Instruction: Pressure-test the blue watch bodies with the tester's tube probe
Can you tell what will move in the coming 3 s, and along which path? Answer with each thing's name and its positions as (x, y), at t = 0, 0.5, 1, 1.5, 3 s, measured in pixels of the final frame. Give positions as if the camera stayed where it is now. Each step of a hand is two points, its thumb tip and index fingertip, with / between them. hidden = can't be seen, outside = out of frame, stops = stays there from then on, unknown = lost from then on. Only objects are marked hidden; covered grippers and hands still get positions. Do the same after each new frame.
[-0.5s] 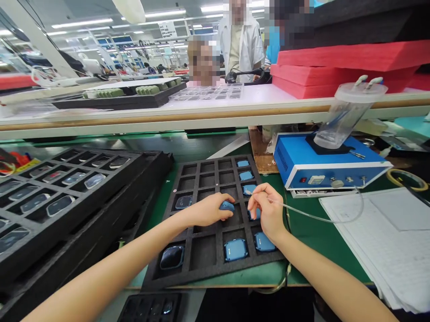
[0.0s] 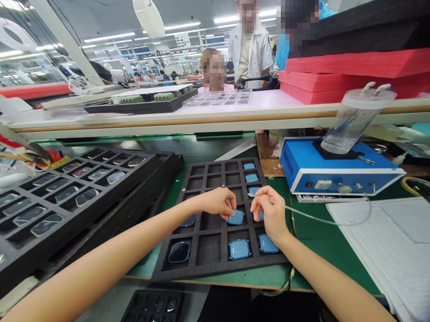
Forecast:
blue watch body: (192, 200) (192, 201) (192, 201) (225, 190) (241, 193)
clear tube probe: (289, 208) (286, 207) (286, 207) (287, 213) (280, 201)
left hand: (234, 215)/(235, 213) (217, 205)/(218, 208) (186, 205)/(198, 198) (226, 200)/(229, 179) (245, 204)/(253, 186)
right hand: (256, 197)/(258, 198) (254, 199)/(255, 198) (254, 199)/(255, 199) (253, 202)/(255, 205) (248, 192)/(249, 190)

